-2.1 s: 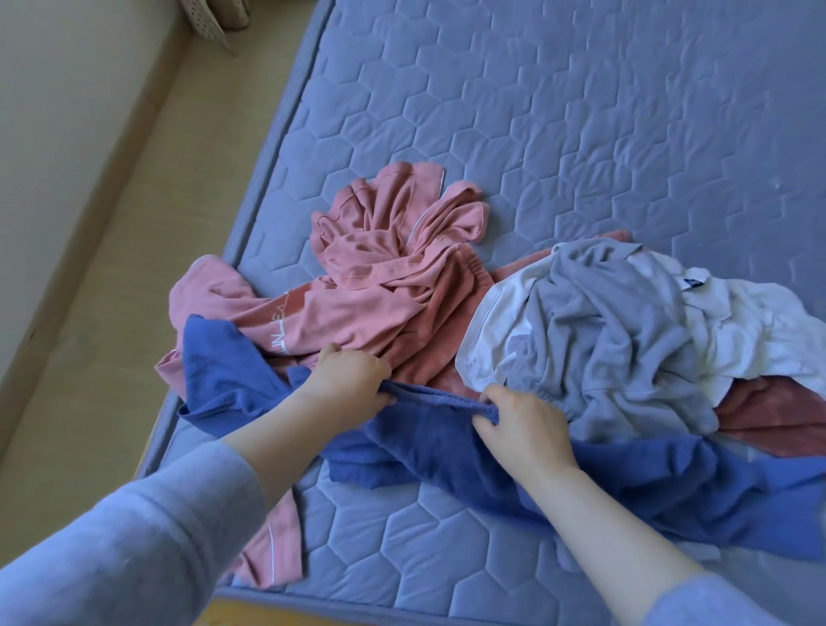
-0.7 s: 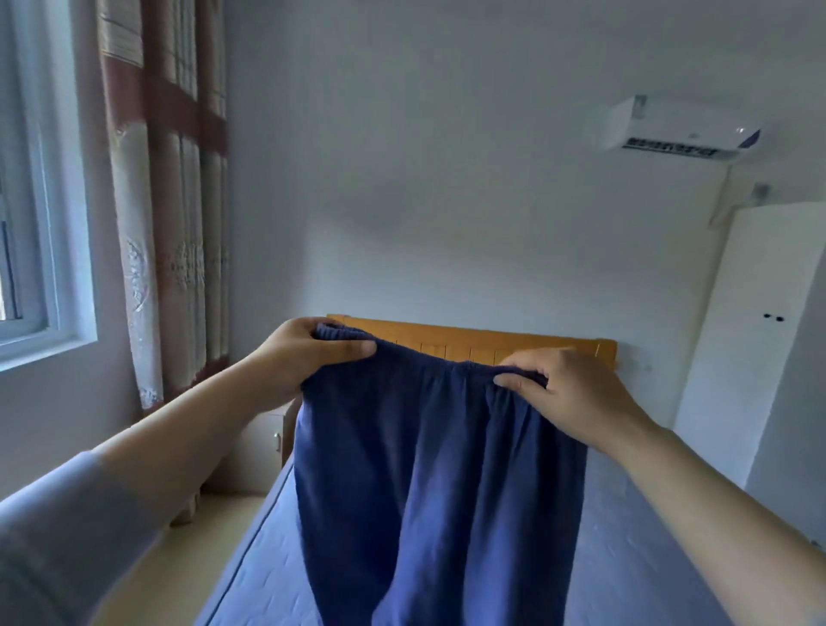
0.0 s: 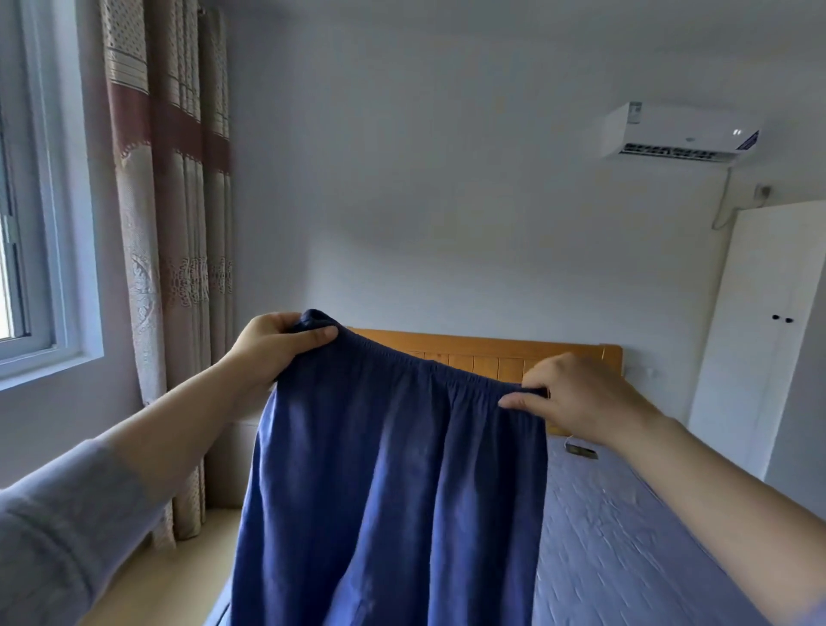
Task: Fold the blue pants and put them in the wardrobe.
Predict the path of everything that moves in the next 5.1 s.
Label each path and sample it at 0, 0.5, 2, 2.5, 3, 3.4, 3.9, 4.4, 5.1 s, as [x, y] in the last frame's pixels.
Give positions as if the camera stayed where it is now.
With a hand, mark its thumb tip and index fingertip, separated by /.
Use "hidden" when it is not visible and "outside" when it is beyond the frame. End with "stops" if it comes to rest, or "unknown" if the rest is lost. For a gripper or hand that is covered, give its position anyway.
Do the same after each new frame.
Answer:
blue pants: [394, 503] [409, 500] [409, 485] [419, 482] [378, 481] [385, 491] [411, 485] [386, 483] [357, 498]
left hand: [339, 333]/[334, 332] [331, 329]/[342, 335] [413, 333]/[416, 335] [410, 332]/[407, 331] [386, 324]/[384, 326] [371, 319]/[365, 324] [364, 318]/[359, 326] [347, 318]/[337, 315] [346, 421]/[360, 389]
right hand: [499, 400]/[556, 407] [522, 351]/[529, 345] [421, 313]/[411, 313] [425, 313]/[425, 311] [416, 382]/[405, 372] [408, 381]/[412, 389] [455, 335]/[468, 330] [433, 328]/[439, 307] [371, 342]/[382, 325]

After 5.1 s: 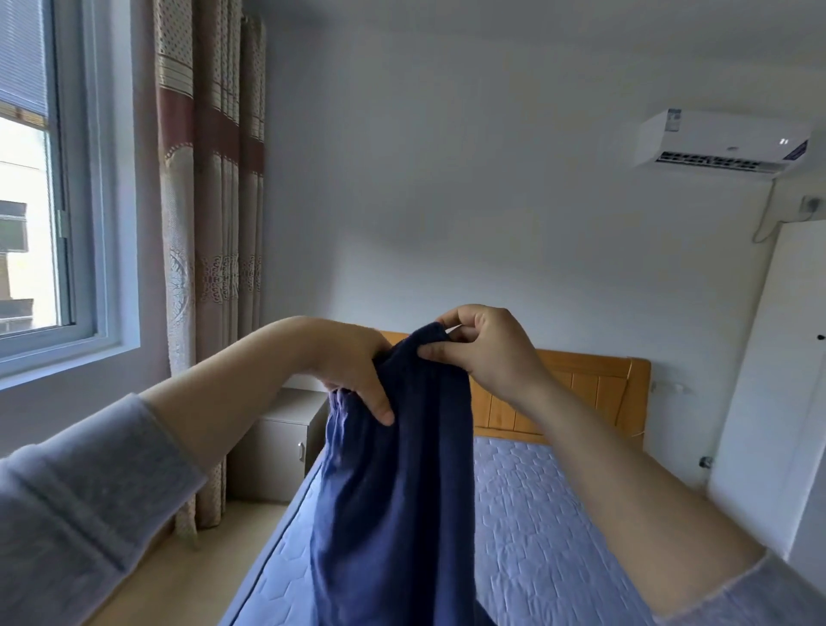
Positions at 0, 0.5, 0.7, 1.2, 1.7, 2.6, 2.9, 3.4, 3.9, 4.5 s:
blue pants: [400, 503] [407, 514] [407, 512] [382, 534] [379, 533] [399, 566] [487, 576] outside outside outside
left hand: [389, 425]/[402, 394] [393, 423]/[412, 411] [417, 379]/[415, 386] [416, 367]/[396, 369] [406, 360]/[380, 362] [350, 395]/[343, 391] [404, 430]/[374, 446] [520, 539]/[501, 545] outside outside
right hand: [416, 348]/[427, 331] [435, 357]/[438, 334] [445, 354]/[449, 333] [481, 453]/[479, 449] [451, 547]/[453, 565] [518, 532]/[515, 531] [607, 521]/[606, 524] outside outside outside

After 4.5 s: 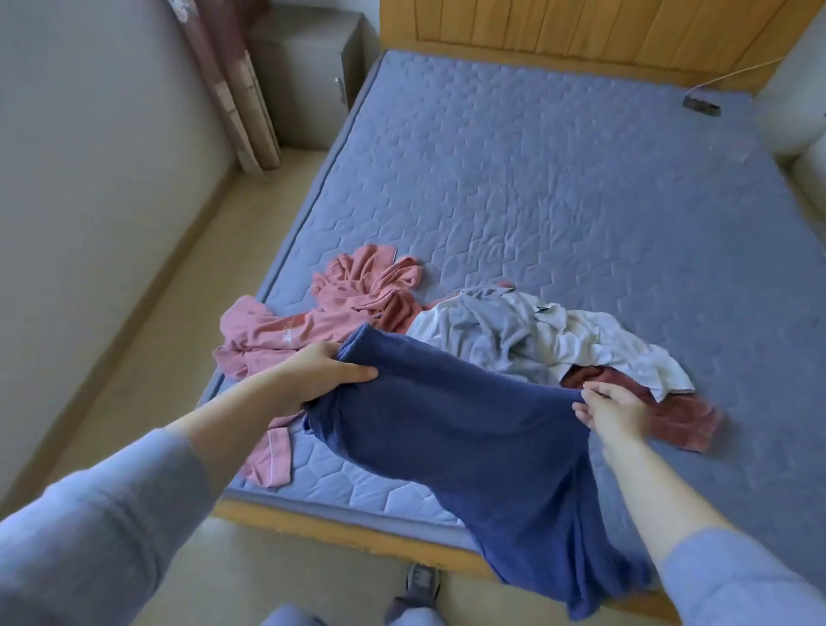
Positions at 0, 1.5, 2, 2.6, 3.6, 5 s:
blue pants: [484, 452] [341, 451] [358, 468] [358, 468] [366, 465] [379, 463]
left hand: [379, 369]/[371, 370] [197, 434]/[187, 429] [281, 422]/[284, 416] [400, 427]/[403, 426] [419, 410]/[419, 408] [491, 410]/[492, 405]
right hand: [586, 393]/[585, 387] [344, 375]/[348, 362] [416, 419]/[415, 413] [493, 467]/[491, 461] [514, 460]/[516, 460] [545, 465]/[548, 476]

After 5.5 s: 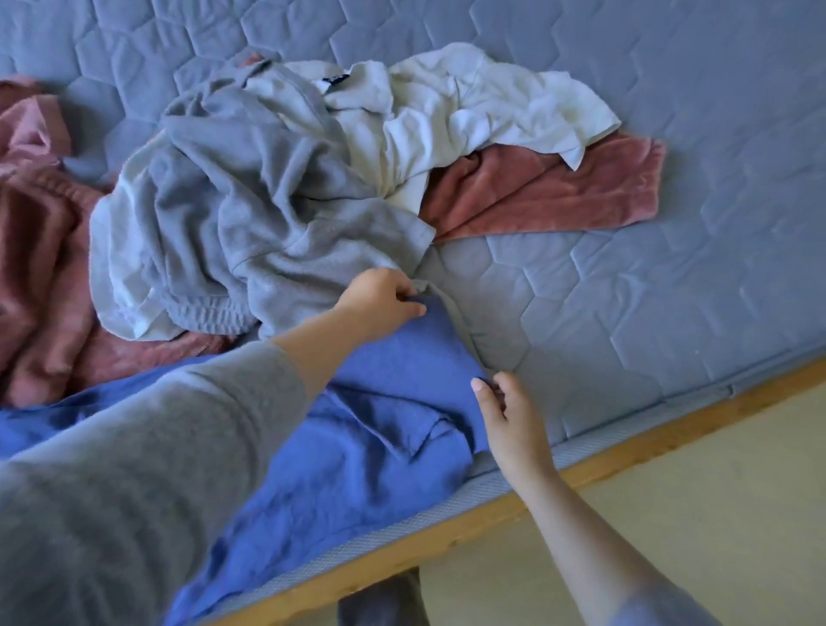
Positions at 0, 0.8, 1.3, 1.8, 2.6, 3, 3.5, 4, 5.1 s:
blue pants: [258, 490] [286, 476] [195, 444] [157, 474] [98, 567] [180, 541] [253, 478] [275, 479] [168, 508]
left hand: [421, 304]/[407, 310] [417, 282]/[418, 287] [420, 409]/[427, 374] [353, 382]/[359, 385] [225, 394]/[157, 419] [361, 334]/[359, 339] [416, 319]/[416, 322] [433, 299]/[434, 301] [192, 356]/[189, 359]
right hand: [475, 381]/[484, 402] [482, 369]/[497, 381] [464, 418]/[471, 404] [442, 464]/[468, 479] [359, 542]/[426, 607] [464, 493]/[490, 527] [485, 440]/[484, 439] [478, 416]/[479, 421] [323, 382]/[320, 375]

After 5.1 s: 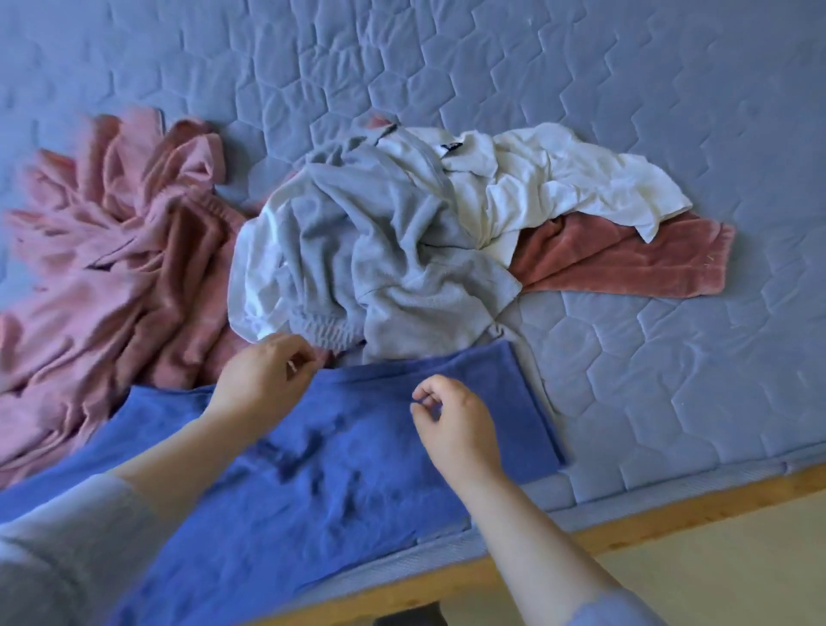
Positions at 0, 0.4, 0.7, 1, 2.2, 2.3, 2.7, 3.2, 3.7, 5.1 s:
blue pants: [245, 490] [245, 490] [247, 505] [256, 499] [202, 519] [202, 519] [173, 527] [145, 540] [136, 544] [320, 470]
left hand: [311, 366]/[309, 368] [199, 414]/[205, 395] [201, 389]/[204, 380] [193, 382]/[187, 371] outside outside outside outside outside [211, 508]/[223, 494]
right hand: [418, 404]/[416, 397] [309, 412]/[306, 383] [321, 387]/[326, 378] [327, 362]/[331, 360] [84, 554]/[78, 541] [54, 574]/[52, 552] [68, 566]/[115, 490] [58, 534]/[135, 466] [62, 546]/[133, 475] [327, 478]/[353, 456]

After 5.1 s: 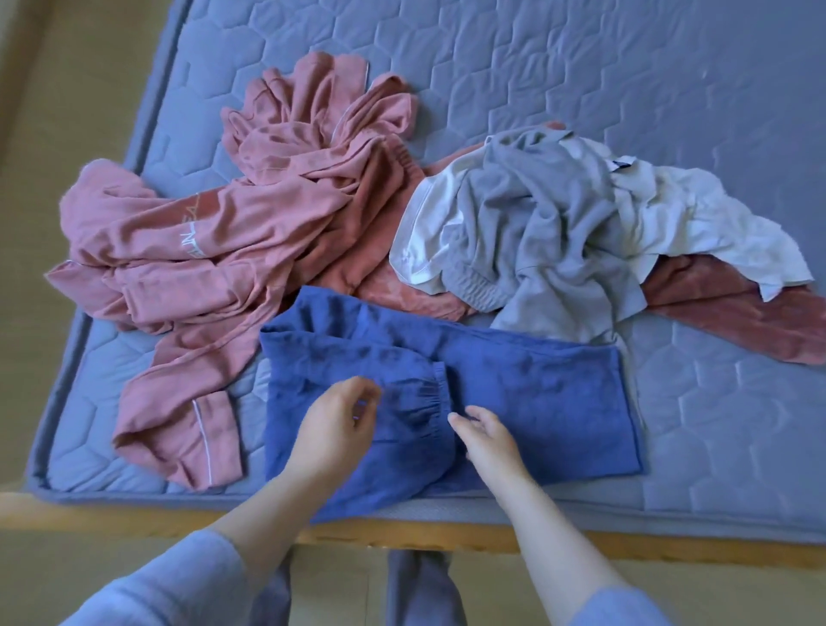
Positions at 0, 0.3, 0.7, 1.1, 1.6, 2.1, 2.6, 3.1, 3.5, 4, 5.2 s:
blue pants: [439, 407] [440, 404] [440, 394] [434, 397] [440, 399] [450, 401] [489, 403] [503, 404] [499, 412] [395, 408] [372, 401]
left hand: [366, 404]/[378, 395] [294, 367]/[303, 326] [313, 314]/[294, 306] [309, 307]/[297, 302] [390, 343]/[386, 334] [521, 360]/[519, 352] [612, 371]/[604, 340] [612, 360]/[609, 351] [597, 335]/[591, 333] [389, 318]/[401, 327] [311, 360]/[291, 351]
right hand: [449, 414]/[462, 406] [422, 402]/[437, 397] [458, 386]/[468, 406] [456, 378]/[459, 398] [460, 412]/[474, 407] [587, 456]/[586, 452] [626, 451]/[641, 445] [634, 454]/[657, 477] [635, 455]/[657, 480] [457, 465]/[479, 485] [312, 484]/[293, 471]

